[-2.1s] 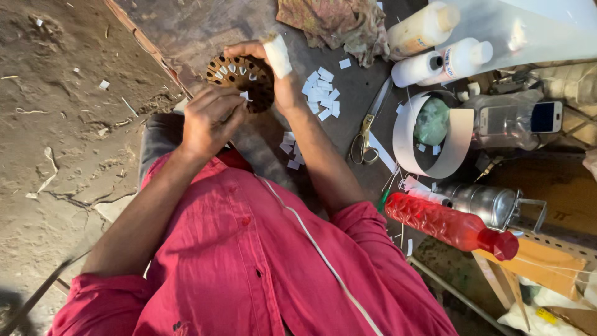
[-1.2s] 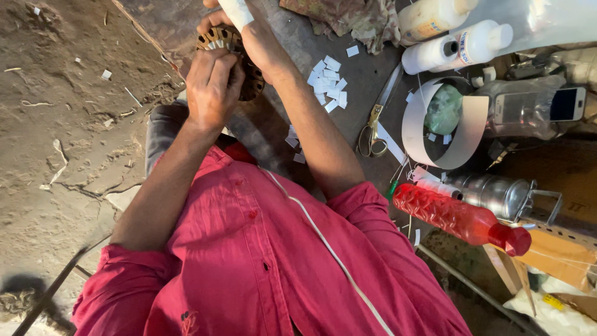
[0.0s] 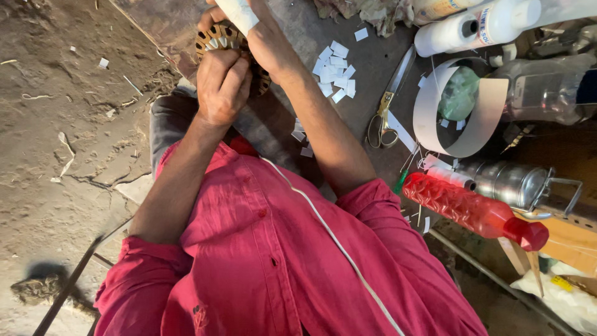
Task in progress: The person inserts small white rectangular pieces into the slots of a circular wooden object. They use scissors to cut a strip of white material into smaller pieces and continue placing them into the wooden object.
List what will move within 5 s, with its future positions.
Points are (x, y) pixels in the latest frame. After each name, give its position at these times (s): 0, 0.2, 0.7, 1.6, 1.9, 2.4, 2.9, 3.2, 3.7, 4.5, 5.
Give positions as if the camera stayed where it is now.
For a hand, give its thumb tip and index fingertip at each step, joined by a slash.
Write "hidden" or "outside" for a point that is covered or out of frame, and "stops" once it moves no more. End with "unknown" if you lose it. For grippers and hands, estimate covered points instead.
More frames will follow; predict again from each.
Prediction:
round slotted brown disc with metal shaft: (233, 60) (234, 60) (234, 64) (241, 56) (240, 59) (243, 63) (242, 69) (253, 77) (247, 74) (255, 86) (261, 96)
small white rectangular piece: hidden hidden hidden (251, 55) hidden hidden hidden hidden (256, 65) (264, 84) (271, 95)
left hand: (248, 67)/(246, 57) (247, 65)/(245, 58) (247, 65)/(241, 60) (247, 71)/(248, 59) (246, 70)/(247, 61) (247, 71)/(251, 64) (243, 84)/(251, 69) (242, 74)/(249, 66) (255, 73)/(250, 54) (258, 88)/(256, 67) (267, 101)/(268, 78)
right hand: (239, 9)/(213, 7) (236, 22)/(215, 26) (243, 30)/(225, 35) outside (259, 15)/outside (245, 16)/(232, 25) (258, 36)/(248, 40) (257, 36)/(249, 45) (256, 16)/(240, 6) (299, 25)/(278, 19) (296, 43)/(275, 45)

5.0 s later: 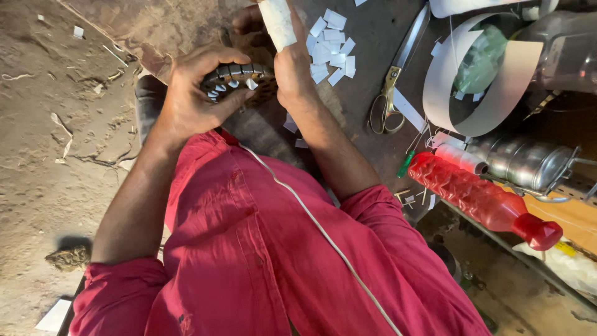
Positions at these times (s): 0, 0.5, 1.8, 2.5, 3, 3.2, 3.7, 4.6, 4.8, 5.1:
round slotted brown disc with metal shaft: (239, 86) (240, 83) (244, 96) (239, 89) (242, 83) (248, 78) (252, 96) (238, 76) (234, 82) (229, 71)
small white rectangular piece: (251, 84) (250, 83) hidden hidden hidden hidden hidden (235, 64) (230, 62) (223, 59)
left hand: (247, 91)/(244, 65) (248, 91)/(243, 56) (260, 121)/(273, 102) (264, 121)/(263, 106) (257, 112)/(272, 84) (257, 109)/(268, 76) (262, 100)/(257, 47) (236, 88)/(212, 27) (264, 108)/(258, 82) (308, 145)/(323, 136)
right hand: (278, 10)/(251, 12) (276, 18)/(252, 12) (291, 61)/(282, 49) (284, 59)/(279, 41) (273, 50)/(275, 38) (284, 54)/(274, 29) (306, 39)/(297, 30) (379, 106)/(368, 98) (381, 109)/(373, 100) (387, 117)/(383, 107)

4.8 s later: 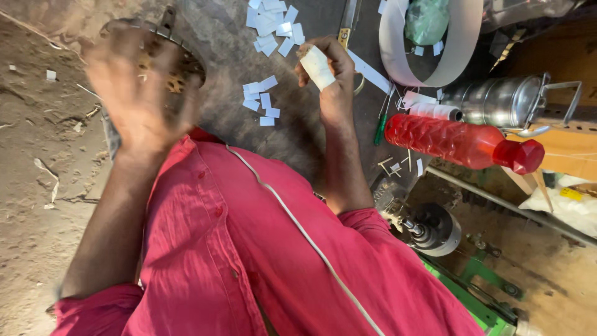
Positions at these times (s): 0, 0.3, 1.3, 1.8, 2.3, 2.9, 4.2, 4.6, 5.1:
round slotted brown disc with metal shaft: (157, 58) (149, 47) stops
small white rectangular piece: hidden hidden (230, 106) (217, 115) (214, 111) (204, 113) (162, 112) (158, 112) (166, 120)
left hand: (189, 77)/(167, 44) (256, 115)/(268, 103) (225, 102)/(220, 96) (211, 128)/(208, 113) (207, 127)/(204, 119) (196, 135)/(195, 122) (161, 129)/(151, 115) (166, 125)/(151, 117) (164, 137)/(155, 120)
right hand: (312, 57)/(305, 52) (320, 64)/(315, 56) (235, 130)/(234, 113) (228, 133)/(228, 114) (226, 128)/(225, 115) (221, 129)/(216, 115) (239, 135)/(173, 98) (223, 140)/(177, 106) (264, 106)/(186, 109)

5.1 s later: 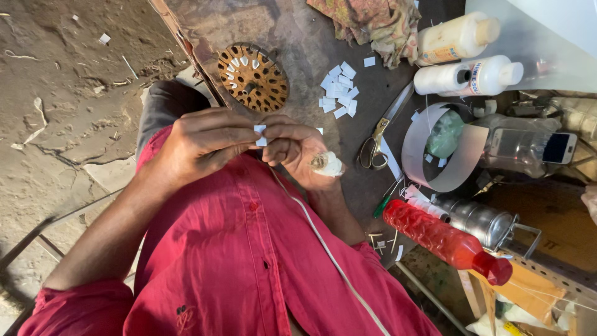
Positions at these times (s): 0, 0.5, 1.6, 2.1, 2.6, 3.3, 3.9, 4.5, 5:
round slotted brown disc with metal shaft: (253, 78) (253, 78) (247, 78) (249, 78) (262, 87) (259, 135) (258, 133) (256, 124) (271, 108)
small white rectangular piece: (260, 135) (253, 112) hidden hidden (269, 90) hidden hidden hidden hidden
left hand: (252, 147)/(259, 132) (247, 121)/(245, 111) (248, 76)/(247, 71) (249, 83)/(246, 71) (266, 102)/(286, 62) (255, 148)/(277, 123) (254, 146)/(273, 130) (263, 142)/(279, 135) (269, 120)/(288, 100)
right hand: (343, 160)/(270, 133) (304, 155)/(274, 100) (276, 32)/outside (276, 37)/outside (317, 60)/(300, 41) (309, 112)/(280, 103) (306, 112)/(276, 102) (303, 111)/(271, 101) (310, 97)/(292, 86)

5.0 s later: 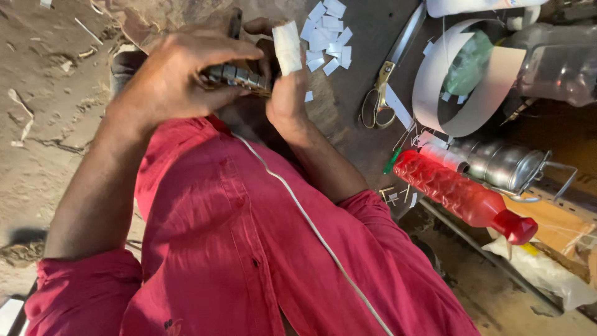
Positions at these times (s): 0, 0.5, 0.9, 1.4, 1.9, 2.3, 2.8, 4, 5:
round slotted brown disc with metal shaft: (233, 77) (234, 68) (244, 61) (244, 61) (244, 61) (244, 61) (244, 61) (244, 61) (230, 50)
small white rectangular piece: hidden hidden hidden (286, 87) (258, 103) (251, 109) (241, 119) (230, 123) (230, 62)
left hand: (238, 89)/(252, 59) (242, 89)/(224, 15) (313, 131)/(331, 106) (283, 124)/(296, 97) (233, 131)/(260, 112) (213, 120)/(227, 106) (230, 119)/(226, 108) (228, 127)/(225, 128) (230, 69)/(226, 62)
right hand: (284, 45)/(259, 33) (363, 83)/(344, 55) (396, 118)/(393, 90) (365, 105)/(367, 83) (404, 136)/(358, 104) (339, 122)/(307, 78) (245, 140)/(249, 125) (245, 149)/(249, 125) (283, 24)/outside

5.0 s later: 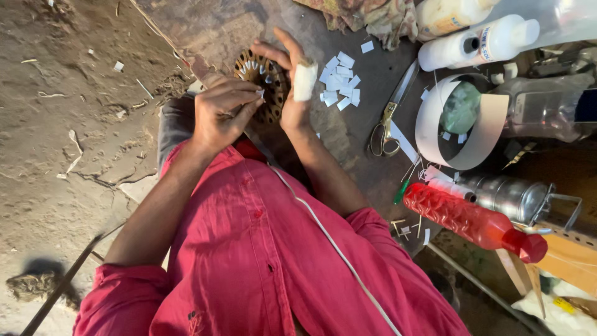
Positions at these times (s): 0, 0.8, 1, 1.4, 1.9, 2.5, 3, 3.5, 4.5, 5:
round slotted brown disc with metal shaft: (261, 84) (260, 88) (258, 89) (255, 87) (257, 86) (256, 86) (253, 85) (251, 99) (245, 105) (235, 91)
left hand: (259, 100)/(257, 94) (263, 94)/(264, 90) (262, 96)/(264, 91) (259, 95)/(264, 92) (259, 99)/(266, 96) (261, 102)/(267, 95) (256, 97)/(264, 84) (261, 116)/(227, 30) (255, 129)/(259, 104) (253, 119)/(256, 104)
right hand: (302, 65)/(275, 29) (288, 61)/(266, 30) (285, 64)/(264, 31) (287, 62)/(261, 38) (281, 62)/(266, 28) (279, 67)/(270, 32) (276, 68)/(266, 32) (288, 105)/(252, 39) (274, 85)/(254, 51) (256, 55)/(246, 49)

